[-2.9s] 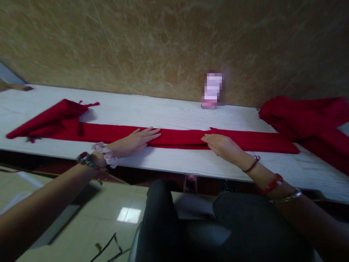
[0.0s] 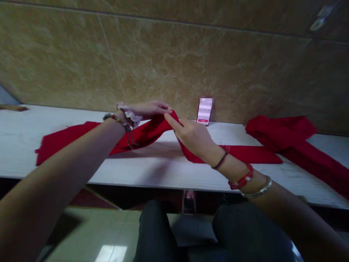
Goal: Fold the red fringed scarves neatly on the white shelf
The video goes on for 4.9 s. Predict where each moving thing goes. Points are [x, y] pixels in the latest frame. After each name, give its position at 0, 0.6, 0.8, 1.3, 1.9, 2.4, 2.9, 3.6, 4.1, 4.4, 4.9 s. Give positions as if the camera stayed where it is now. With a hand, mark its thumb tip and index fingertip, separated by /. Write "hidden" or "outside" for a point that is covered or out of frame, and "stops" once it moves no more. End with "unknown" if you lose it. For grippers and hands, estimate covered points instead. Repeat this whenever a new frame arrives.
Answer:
long red fringed scarf: [161, 125] [171, 142] [172, 141] [161, 141] [160, 144] [164, 149] [166, 150] [165, 150] [167, 152] [174, 153] [173, 152]
right hand: [179, 129]/[167, 116] [262, 155]/[254, 146] [264, 150]/[254, 142] [265, 149]/[255, 140] [260, 151]/[250, 145] [264, 160]/[253, 153] [258, 162]/[249, 156] [258, 165]/[249, 158] [265, 159]/[251, 153] [271, 142]/[258, 136] [282, 147]/[269, 141]

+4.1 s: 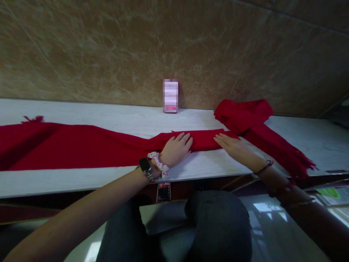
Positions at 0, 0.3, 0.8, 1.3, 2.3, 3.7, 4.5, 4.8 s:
long red fringed scarf: [117, 148] [123, 149] [125, 147] [127, 146] [105, 131] [137, 142] [138, 144] [138, 146]
left hand: [190, 151]/[192, 140] [190, 144]/[193, 132] [195, 143]/[197, 131] [192, 147]/[196, 137] [137, 132]/[149, 130] [79, 128]/[89, 124] [76, 144]/[92, 133] [78, 156]/[91, 144]
right hand: [226, 144]/[214, 139] [228, 127]/[217, 122] [240, 131]/[229, 126] [238, 144]/[228, 140] [202, 143]/[197, 135] [154, 138]/[148, 135] [159, 146]/[148, 142] [159, 150]/[148, 148]

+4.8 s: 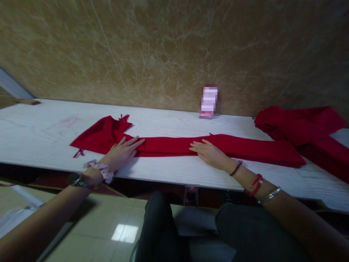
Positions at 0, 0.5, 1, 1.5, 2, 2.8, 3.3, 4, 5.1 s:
long red fringed scarf: [179, 146] [181, 145] [184, 145] [189, 145] [188, 142] [195, 143] [195, 142] [193, 142] [188, 143]
left hand: [135, 148]/[143, 140] [149, 145]/[161, 135] [168, 149]/[175, 142] [179, 151]/[185, 147] [173, 140]/[184, 138] [189, 144]/[193, 145] [188, 145]/[188, 147] [187, 146]/[194, 149] [184, 148]/[188, 139]
right hand: [198, 152]/[188, 149] [208, 152]/[201, 140] [219, 155]/[209, 149] [219, 154]/[210, 149] [217, 153]/[211, 147] [219, 148]/[216, 151] [220, 149]/[215, 152] [216, 150]/[214, 153] [192, 150]/[192, 139]

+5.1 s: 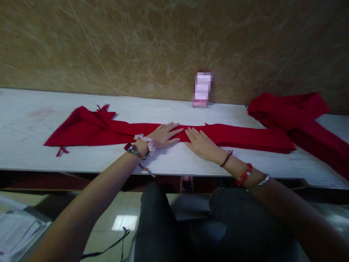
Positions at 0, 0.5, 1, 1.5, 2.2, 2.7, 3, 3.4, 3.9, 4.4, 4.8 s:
long red fringed scarf: [182, 134] [175, 133] [177, 133] [177, 130] [174, 128] [181, 130] stops
left hand: [178, 139]/[181, 130] [150, 133]/[163, 131] [144, 132]/[152, 129] [139, 137]/[144, 132] [138, 136]/[143, 132] [121, 129]/[128, 129] [124, 139]/[129, 135] [102, 136]/[115, 130] unknown
right hand: [187, 141]/[186, 130] [187, 143]/[185, 133] [186, 143]/[185, 132] [166, 146]/[164, 132] [166, 140]/[162, 137] [167, 137]/[165, 137] [167, 140]/[165, 141] [169, 144]/[163, 140] [170, 143]/[160, 140] [171, 143]/[161, 140] [168, 145]/[160, 139]

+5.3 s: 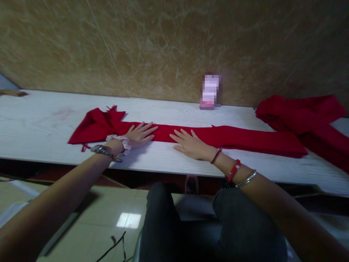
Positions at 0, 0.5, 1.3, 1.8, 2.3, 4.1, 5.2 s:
long red fringed scarf: [172, 132] [172, 134] [180, 134] [178, 134] [179, 134] [183, 133] [226, 138]
left hand: [152, 135]/[156, 127] [157, 132]/[160, 124] [157, 131]/[159, 123] [158, 130]/[161, 123] [171, 136]/[175, 128] [159, 122]/[156, 125] [246, 128]/[243, 115]
right hand: [173, 147]/[170, 135] [175, 143]/[176, 131] [208, 139]/[204, 129] [247, 137]/[242, 128] [183, 145]/[182, 134] [153, 132]/[152, 132] [281, 139]/[270, 129]

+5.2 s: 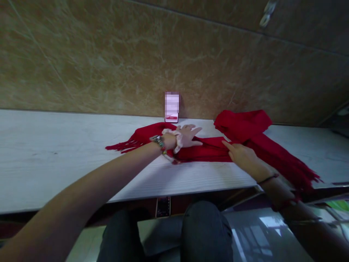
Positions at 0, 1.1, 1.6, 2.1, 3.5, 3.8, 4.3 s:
long red fringed scarf: [188, 151] [176, 150] [175, 150] [173, 150] [190, 147] [191, 147] [198, 146]
right hand: [231, 149]/[224, 139] [237, 154]/[225, 144] [235, 155]/[221, 146] [235, 155]/[220, 147] [249, 148]/[236, 140] [252, 149]/[238, 140] [254, 146]/[238, 135]

